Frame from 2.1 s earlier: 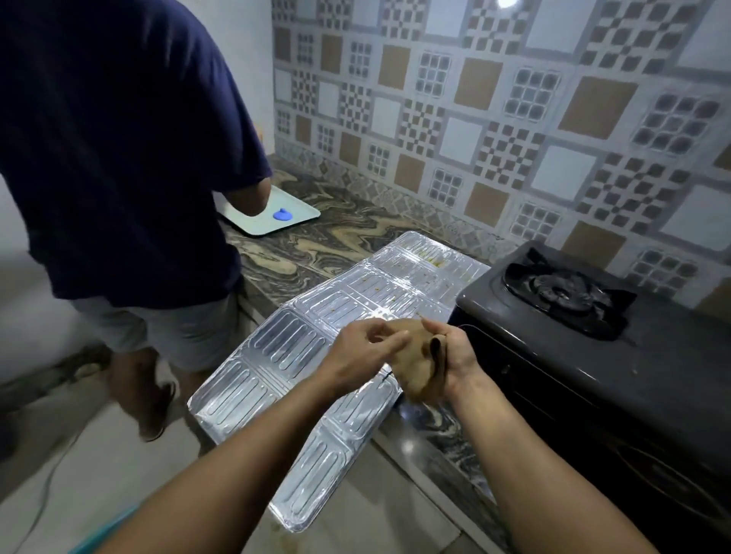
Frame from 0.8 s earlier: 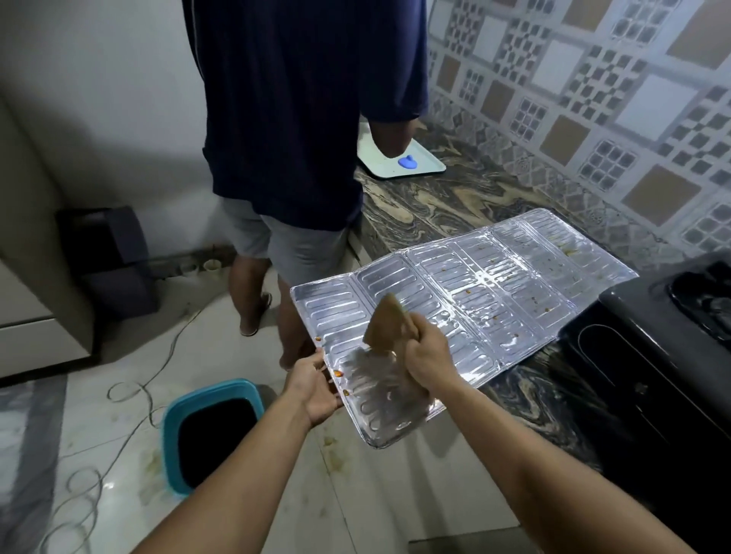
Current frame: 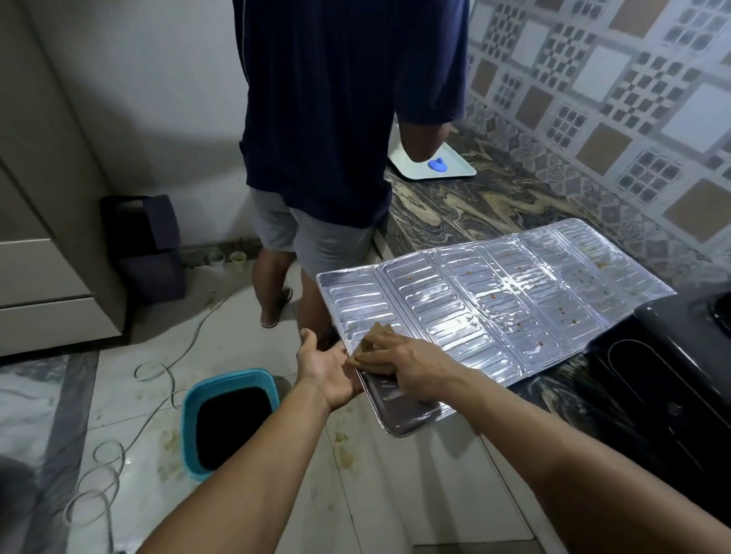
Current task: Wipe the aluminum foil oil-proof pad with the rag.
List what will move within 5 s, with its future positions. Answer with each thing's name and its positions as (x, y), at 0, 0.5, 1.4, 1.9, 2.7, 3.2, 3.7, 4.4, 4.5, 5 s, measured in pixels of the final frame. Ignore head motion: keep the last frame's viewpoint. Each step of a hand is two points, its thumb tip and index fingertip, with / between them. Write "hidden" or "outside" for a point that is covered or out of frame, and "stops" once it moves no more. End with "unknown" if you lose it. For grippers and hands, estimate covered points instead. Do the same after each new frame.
folding aluminum foil oil-proof pad: (485, 311) (486, 312) (491, 316) (490, 314) (500, 306) (492, 315) (491, 311) (493, 296) (491, 305) (488, 309)
brown rag: (375, 345) (414, 359) (397, 357) (483, 348) (463, 304) (365, 358) (379, 381) (477, 302) (453, 317) (439, 266)
left hand: (310, 328)/(373, 332) (341, 328)/(376, 333) (357, 327)/(387, 339) (359, 331)/(390, 340) (345, 320)/(368, 325) (344, 326)/(361, 333) (345, 324)/(374, 332) (342, 322)/(353, 319) (345, 323)/(355, 317) (337, 305)/(351, 310)
right hand: (388, 373)/(355, 356) (438, 368)/(398, 347) (414, 385)/(377, 354) (482, 369)/(457, 342) (471, 310)/(456, 291) (373, 368)/(361, 340) (385, 391)/(364, 364) (481, 315)/(470, 297) (453, 318)/(442, 307) (453, 283)/(439, 268)

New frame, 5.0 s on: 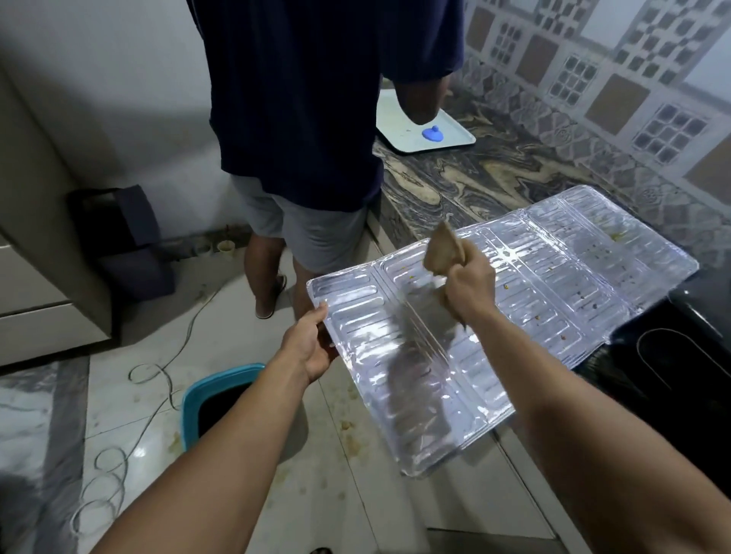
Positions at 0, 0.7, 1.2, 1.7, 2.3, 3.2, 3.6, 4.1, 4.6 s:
folding aluminum foil oil-proof pad: (503, 303) (495, 294) (497, 296) (506, 294) (486, 293) (487, 287) (491, 287) (495, 285) (508, 287)
brown rag: (443, 254) (389, 242) (327, 280) (429, 276) (501, 286) (530, 287) (593, 288) (529, 255) (464, 244)
left hand: (330, 304)/(347, 307) (312, 287)/(346, 288) (298, 284)/(340, 282) (336, 301)/(346, 297) (365, 272)/(351, 256) (473, 290)/(438, 251) (476, 297)/(437, 251) stops
right hand: (459, 272)/(443, 256) (409, 249)/(396, 240) (331, 290)/(316, 277) (439, 264)/(429, 260) (505, 295)/(501, 271) (517, 314)/(511, 288) (552, 288)/(568, 274) (532, 281)/(528, 249) (467, 271)/(459, 254)

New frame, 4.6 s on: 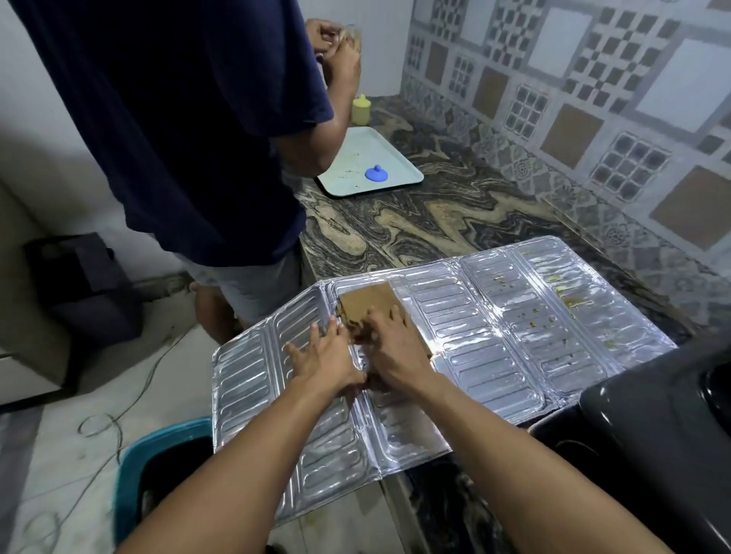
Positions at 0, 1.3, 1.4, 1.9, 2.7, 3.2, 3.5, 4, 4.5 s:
folding aluminum foil oil-proof pad: (423, 360) (414, 360) (411, 356) (412, 362) (365, 375) (331, 382) (333, 380) (332, 376) (335, 373)
brown rag: (371, 308) (458, 280) (440, 285) (479, 320) (497, 346) (481, 345) (434, 330) (506, 312) (461, 282)
left hand: (379, 376)/(344, 319) (379, 377)/(340, 319) (377, 376)/(339, 318) (380, 379)/(340, 320) (368, 386)/(345, 304) (386, 386)/(368, 301) stops
right hand: (373, 341)/(366, 320) (440, 298)/(432, 281) (424, 307)/(415, 289) (463, 343)/(457, 307) (482, 379)/(478, 331) (472, 377)/(469, 329) (418, 351)/(418, 321) (494, 326)/(488, 310) (456, 290)/(446, 282)

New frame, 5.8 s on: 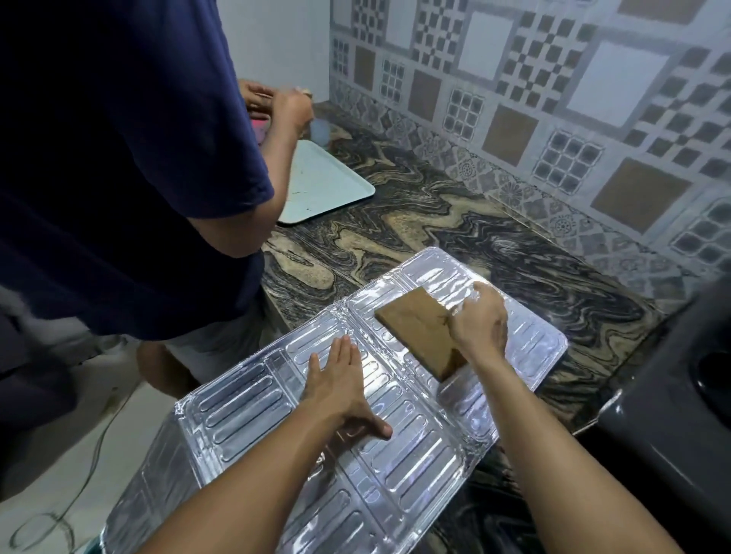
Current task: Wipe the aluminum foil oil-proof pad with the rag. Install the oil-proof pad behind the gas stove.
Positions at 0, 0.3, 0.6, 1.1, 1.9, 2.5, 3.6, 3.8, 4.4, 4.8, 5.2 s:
folding aluminum foil oil-proof pad: (337, 423) (335, 423) (333, 421) (335, 418) (333, 418) (327, 429) (337, 449) (336, 434) (437, 348) outside outside
brown rag: (420, 329) (406, 315) (363, 307) (459, 286) (529, 360) (440, 465) outside outside outside hidden hidden
left hand: (391, 430)/(351, 336) (394, 431)/(352, 336) (391, 430)/(352, 336) (390, 432)/(355, 338) (394, 432)/(354, 336) (395, 434)/(359, 339) (314, 333)/(310, 330) (326, 303)/(321, 301) (460, 310)/(366, 213) (387, 207)/(320, 192) outside/(690, 69)
right hand: (472, 300)/(476, 285) (401, 329)/(395, 304) (368, 321)/(358, 298) (446, 288)/(457, 271) (491, 356)/(539, 357) (473, 492)/(437, 447) (514, 513)/(510, 491) (482, 360)/(471, 322) (604, 146)/(617, 154) outside outside

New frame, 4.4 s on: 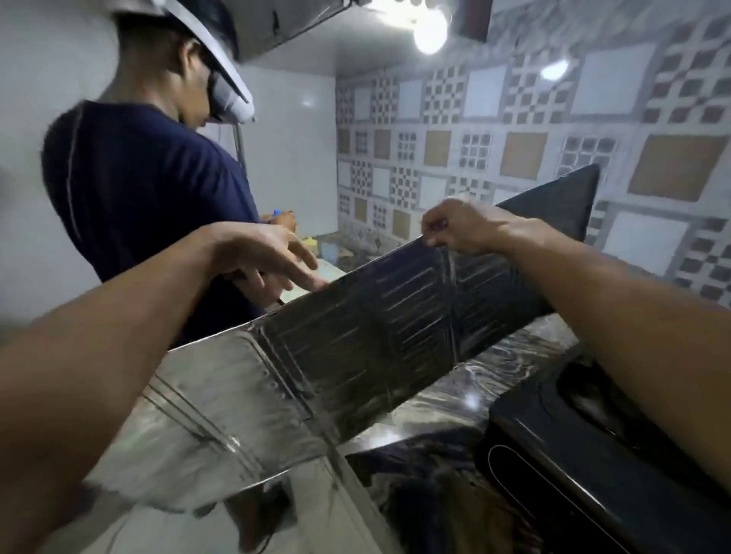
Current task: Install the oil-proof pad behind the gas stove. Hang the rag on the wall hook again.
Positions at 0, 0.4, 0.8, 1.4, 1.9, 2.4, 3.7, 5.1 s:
folding aluminum foil oil-proof pad: (365, 348) (490, 275) (643, 226) outside outside outside outside outside
brown rag: (480, 514) hidden hidden hidden hidden hidden hidden outside
left hand: (331, 290)/(320, 276) (325, 271)/(298, 266) (446, 214)/(426, 219) (576, 243)/(598, 212) (632, 267)/(639, 253) (594, 286)/(603, 290) (598, 299)/(585, 305) (442, 500)/(447, 502)
right hand: (427, 245)/(427, 248) (548, 169)/(544, 163) (692, 144)/(675, 144) outside outside outside outside outside

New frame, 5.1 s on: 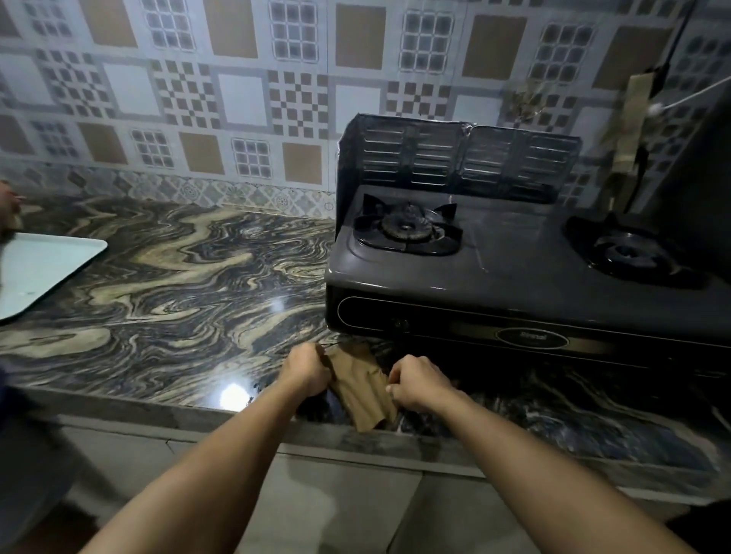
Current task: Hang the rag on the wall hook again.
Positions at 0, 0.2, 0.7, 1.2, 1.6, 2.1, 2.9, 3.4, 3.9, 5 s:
brown rag: (362, 386) (360, 386) (359, 386) (362, 385) (360, 385) (360, 386) (353, 382) (374, 344) (416, 299) (516, 147)
left hand: (324, 369)/(326, 369) (326, 367)/(325, 365) (327, 372)/(319, 366) (332, 368)/(319, 359) (332, 372)/(319, 362) (330, 373)/(319, 365) (330, 374)/(320, 368) (311, 338)/(325, 340) (393, 331)/(392, 322) (467, 115)/(480, 108)
right hand: (385, 386)/(388, 381) (384, 384)/(389, 381) (387, 380)/(388, 380) (380, 360)/(381, 358) (387, 362)/(390, 360) (389, 385)/(389, 378) (365, 360)/(369, 361) (382, 278)/(382, 285) (428, 179)/(418, 189) (574, 114)/(555, 105)

